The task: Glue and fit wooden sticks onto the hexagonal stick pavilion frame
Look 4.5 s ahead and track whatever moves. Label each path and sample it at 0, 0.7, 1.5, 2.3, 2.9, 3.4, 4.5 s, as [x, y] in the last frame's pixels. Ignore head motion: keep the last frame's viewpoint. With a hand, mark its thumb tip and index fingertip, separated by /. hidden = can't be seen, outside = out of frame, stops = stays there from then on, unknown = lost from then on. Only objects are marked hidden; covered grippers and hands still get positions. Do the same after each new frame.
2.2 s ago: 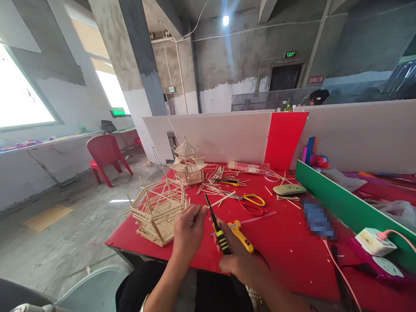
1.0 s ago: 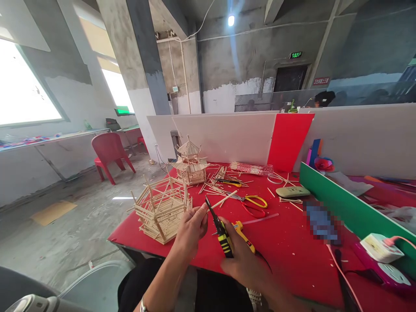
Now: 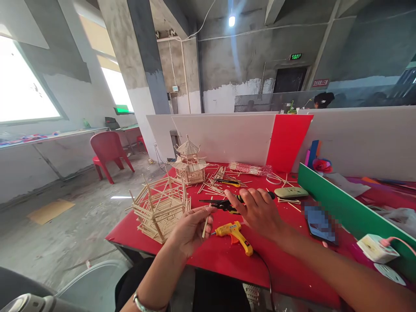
short wooden stick: [205, 227] [212, 203] [213, 206] [215, 203] [211, 204] [215, 205] [252, 215]
black and yellow pliers: [226, 205] [232, 224] hidden [223, 201] [227, 205] stops
scissors with red and yellow handles: [247, 201] [247, 201] [247, 201] [247, 201] [249, 196] [252, 208] [280, 230]
left hand: [215, 208]/[213, 210] [213, 210]/[212, 209] [216, 209]/[214, 209] [217, 204]/[215, 206] [214, 205]/[212, 207] [218, 207]/[215, 208] [265, 220]/[262, 220]
right hand: [245, 203]/[224, 194] [241, 251]/[223, 225] unknown

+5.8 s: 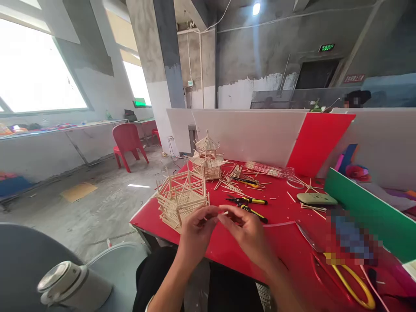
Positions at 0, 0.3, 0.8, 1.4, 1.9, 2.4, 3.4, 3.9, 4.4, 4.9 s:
short wooden stick: [223, 214] [188, 204] [188, 192] [188, 188] [185, 189] [185, 188] [205, 200] [215, 210] [206, 215] [199, 218]
yellow hot glue gun: [246, 222] [246, 222] [246, 222] [246, 222] [246, 222] [246, 222] [246, 222] [251, 232] [243, 219] [233, 201]
left hand: [218, 215]/[221, 213] [184, 205]/[185, 205] [180, 193]/[181, 193] [182, 190]/[183, 190] [180, 190]/[180, 187] [178, 188]/[180, 190] [202, 203]/[208, 200] [213, 217]/[214, 217] [202, 221]/[206, 221] [195, 223]/[198, 223]
right hand: [221, 216]/[218, 211] [194, 199]/[196, 200] [195, 190]/[206, 171] [191, 186]/[198, 165] [192, 186]/[197, 166] [192, 186]/[197, 165] [205, 196]/[204, 175] [251, 243]/[261, 236] unknown

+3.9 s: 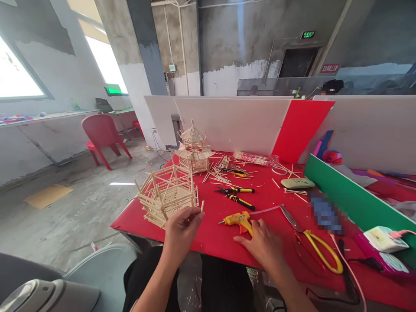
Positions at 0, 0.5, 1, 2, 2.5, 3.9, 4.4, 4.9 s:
short wooden stick: [202, 207] [193, 214] [185, 218] [186, 220] [191, 220] [216, 215] [238, 213] [224, 205]
yellow hot glue gun: [239, 222] [231, 213] [219, 198] [221, 200] [232, 209] [242, 227] stops
left hand: [201, 215]/[202, 215] [188, 221]/[192, 221] [181, 224]/[184, 224] [181, 225]/[186, 226] [189, 227]/[192, 228] [217, 220]/[217, 221] [240, 217]/[241, 219] [227, 207]/[228, 209]

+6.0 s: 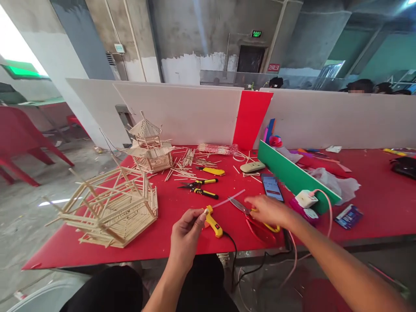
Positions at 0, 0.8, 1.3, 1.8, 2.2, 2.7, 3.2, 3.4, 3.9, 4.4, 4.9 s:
short wooden stick: [205, 211] [177, 231] [157, 260] [129, 278] [122, 305] outside outside [143, 308] [138, 311] outside [140, 297]
scissors with red and yellow handles: [255, 219] [234, 246] [204, 285] [175, 307] outside outside outside outside [190, 311] [213, 290] [266, 233]
left hand: [209, 213]/[208, 214] [181, 236]/[183, 231] [171, 259]/[177, 256] [145, 280]/[155, 281] [140, 308]/outside outside outside/[159, 309] outside/[150, 298] outside [152, 309]/outside [161, 277]/[160, 289]

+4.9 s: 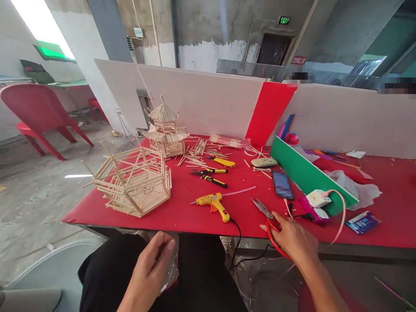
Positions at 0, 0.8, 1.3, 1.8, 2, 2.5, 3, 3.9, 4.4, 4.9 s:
short wooden stick: [156, 256] [156, 214] [156, 218] [157, 221] [156, 221] [156, 223] [143, 227] [152, 221] stops
scissors with red and yellow handles: [272, 223] [269, 211] stops
yellow hot glue gun: [213, 204] [211, 208] [193, 197] [189, 199] [189, 200] [190, 200] [192, 206] [196, 220] stops
left hand: [175, 241]/[173, 252] [157, 219]/[159, 216] [153, 222]/[154, 222] [153, 225]/[155, 226] [152, 226]/[154, 228] [152, 228]/[154, 228] [141, 216]/[136, 216] [147, 218]/[144, 217] stops
right hand: [266, 223]/[273, 212] [222, 215]/[221, 211] [196, 213]/[205, 205] [198, 207]/[204, 198] [198, 207]/[204, 200] [200, 207]/[205, 201] [194, 213]/[205, 211] [199, 223]/[210, 217] stops

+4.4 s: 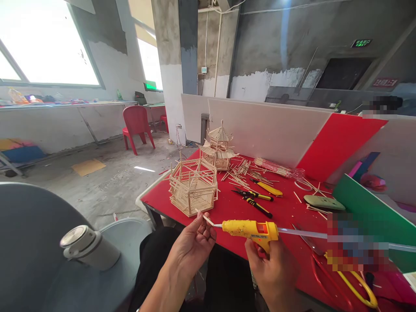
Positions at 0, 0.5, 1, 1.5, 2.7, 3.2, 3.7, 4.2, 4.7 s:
short wooden stick: [206, 218] [207, 219] [207, 221] [200, 208] [209, 169] [211, 170] [210, 168] stops
yellow hot glue gun: [254, 231] [254, 232] [253, 230] [259, 236] [261, 222] stops
left hand: [203, 215]/[202, 214] [204, 215]/[203, 214] [204, 216]/[203, 215] [206, 199]/[200, 200] [205, 173]/[204, 172] [206, 173]/[204, 172] [207, 174]/[204, 173] [210, 174]/[205, 173] [194, 176]/[189, 171]
right hand: [252, 236]/[259, 236] [252, 236]/[259, 236] [252, 235]/[260, 234] [255, 243]/[265, 245] [208, 177]/[215, 162] [208, 176]/[215, 162] [209, 170]/[213, 160] stops

